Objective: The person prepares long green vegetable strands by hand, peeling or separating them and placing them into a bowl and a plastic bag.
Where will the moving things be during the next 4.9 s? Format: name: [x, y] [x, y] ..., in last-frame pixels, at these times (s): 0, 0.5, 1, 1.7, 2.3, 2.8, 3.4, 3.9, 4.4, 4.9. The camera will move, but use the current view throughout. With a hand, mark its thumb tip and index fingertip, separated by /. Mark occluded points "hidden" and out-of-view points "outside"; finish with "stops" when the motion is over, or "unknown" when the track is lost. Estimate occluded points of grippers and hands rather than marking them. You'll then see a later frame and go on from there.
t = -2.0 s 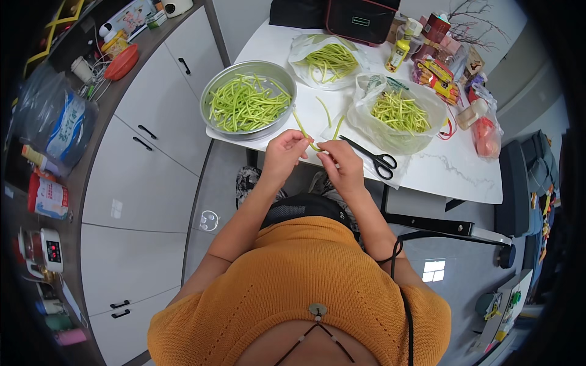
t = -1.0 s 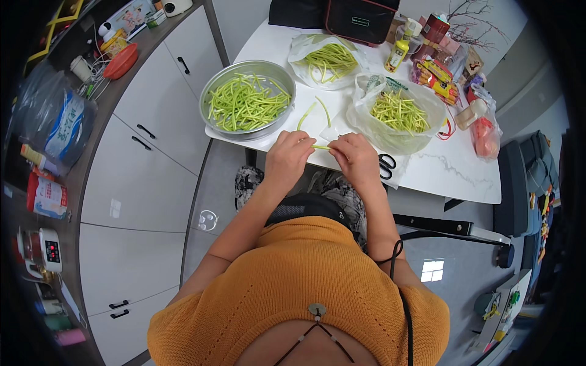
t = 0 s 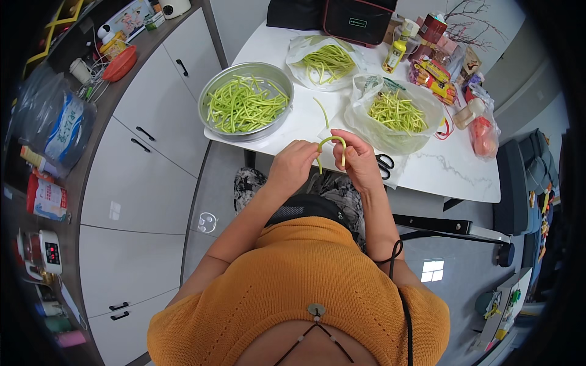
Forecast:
long green vegetable strand: [326, 140] [331, 152] [325, 144] [322, 142] [305, 138] [288, 126] [313, 142] [322, 140] [330, 152] [320, 147]
right hand: [347, 146]/[332, 133] [347, 139]/[336, 139] [345, 140]/[340, 128] [332, 149]/[334, 143] [336, 152]/[336, 148] [406, 119]/[407, 113] [345, 140]/[340, 134] [347, 152]/[349, 148] [377, 136]/[373, 134] [359, 144]/[359, 132]

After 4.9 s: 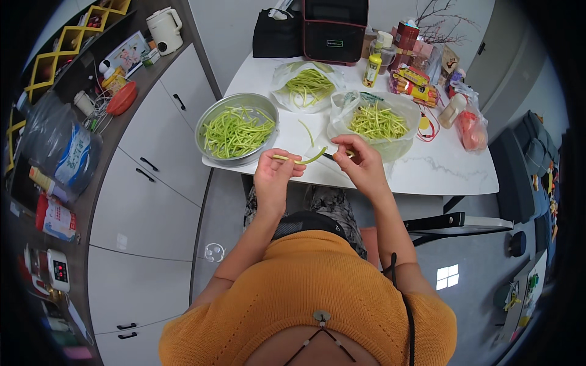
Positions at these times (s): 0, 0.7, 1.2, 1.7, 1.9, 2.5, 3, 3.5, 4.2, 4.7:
long green vegetable strand: [302, 162] [323, 172] [313, 171] [256, 138] hidden hidden hidden hidden hidden hidden
thin green vegetable strand: [309, 132] [309, 132] [309, 132] [309, 132] [309, 132] [306, 130] [290, 146] [297, 150] [303, 156] [316, 149]
left hand: [290, 158]/[286, 152] [316, 184]/[322, 178] [310, 186]/[314, 183] [256, 143]/[255, 137] [240, 133]/[237, 126] [271, 153]/[272, 147] [286, 160]/[288, 156] [297, 159]/[299, 157] [293, 157]/[293, 153] [300, 163]/[303, 154]
right hand: [337, 155]/[336, 144] [330, 158]/[330, 156] [314, 159]/[319, 159] [353, 123]/[355, 117] [369, 118]/[370, 111] [314, 146]/[317, 141] [303, 162]/[305, 159] [311, 166]/[312, 164] [316, 159]/[316, 157] [324, 156]/[314, 143]

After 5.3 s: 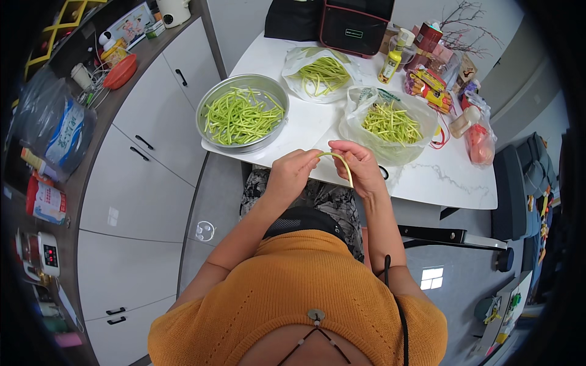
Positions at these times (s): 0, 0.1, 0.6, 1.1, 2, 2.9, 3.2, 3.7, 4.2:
left hand: [316, 162]/[319, 152] [314, 160]/[319, 151] [315, 161]/[320, 152] [321, 165]/[324, 159] [301, 152]/[305, 150] [279, 106]/[280, 98] [278, 109]/[278, 102] [278, 117]/[281, 110] [282, 120]/[284, 114]
right hand: [345, 154]/[331, 144] [346, 156]/[330, 143] [342, 159]/[331, 146] [346, 152]/[336, 145] [378, 122]/[380, 111] [314, 79]/[320, 65] [314, 71]/[322, 60] [313, 62]/[320, 55] [312, 77]/[319, 62]

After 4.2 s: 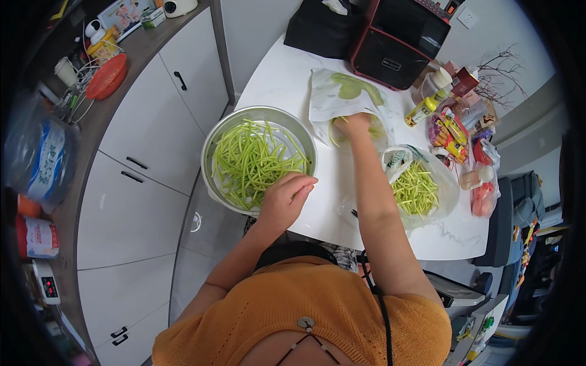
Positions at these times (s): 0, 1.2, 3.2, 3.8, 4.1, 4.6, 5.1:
bunch of green vegetable strands: [346, 126] [332, 151] [335, 163] [339, 179] [342, 184] [347, 202] [347, 202]
long green vegetable strand: hidden hidden hidden hidden hidden [372, 201] [368, 216]
left hand: [310, 187]/[313, 180] [327, 209]/[327, 204] [326, 176]/[316, 149] [328, 188]/[326, 158] [329, 191]/[325, 161] [322, 202]/[326, 186] [344, 231]/[348, 223]
right hand: [337, 109]/[347, 91] [324, 179]/[346, 143] [349, 149]/[345, 146] [341, 170]/[339, 165] [342, 175]/[341, 171] [377, 199]/[376, 194] [379, 214]/[378, 206]

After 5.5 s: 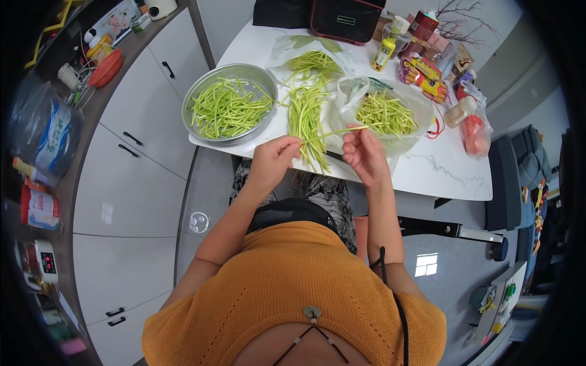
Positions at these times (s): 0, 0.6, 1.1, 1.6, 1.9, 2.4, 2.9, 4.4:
long green vegetable strand: [330, 135] [326, 136] [326, 136] [324, 145] [323, 140] [314, 152] [303, 154] [318, 140]
left hand: [297, 147]/[302, 144] [299, 149]/[304, 147] [301, 152]/[306, 149] [304, 156]/[309, 154] [306, 158]/[310, 155] [309, 154]/[311, 150] [287, 139]/[291, 137] [301, 146]/[304, 149]
right hand: [365, 130]/[349, 126] [353, 144]/[334, 131] [337, 144]/[332, 127] [342, 140]/[340, 129] [340, 138]/[342, 129] [320, 150]/[325, 147] [325, 153]/[331, 150] [336, 137]/[334, 138]

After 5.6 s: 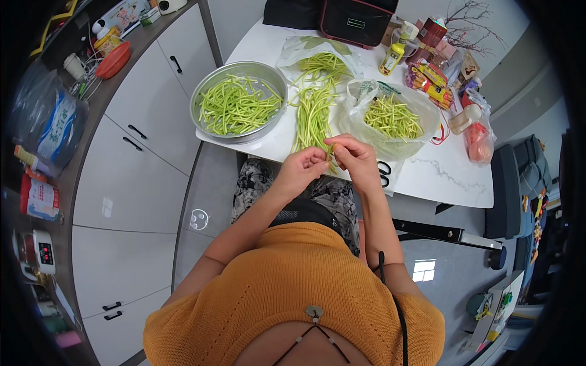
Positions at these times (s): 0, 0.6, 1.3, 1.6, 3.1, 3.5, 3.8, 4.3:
long green vegetable strand: [329, 156] [284, 136] hidden hidden hidden hidden hidden hidden
long green vegetable strand: hidden hidden hidden [329, 146] [315, 131] [324, 147] [326, 151] [329, 158]
left hand: [327, 163]/[328, 162] [282, 131]/[284, 131] [245, 109]/[238, 97] [267, 121]/[265, 109] [301, 139]/[307, 136] [315, 153]/[321, 154] [318, 158]/[324, 160] [322, 164]/[326, 167]
right hand: [335, 147]/[328, 141] [367, 137]/[367, 134] [322, 150]/[326, 144] [333, 145]/[335, 143] [358, 140]/[358, 129] [352, 153]/[341, 131] [357, 154]/[340, 129] [358, 140]/[347, 140]

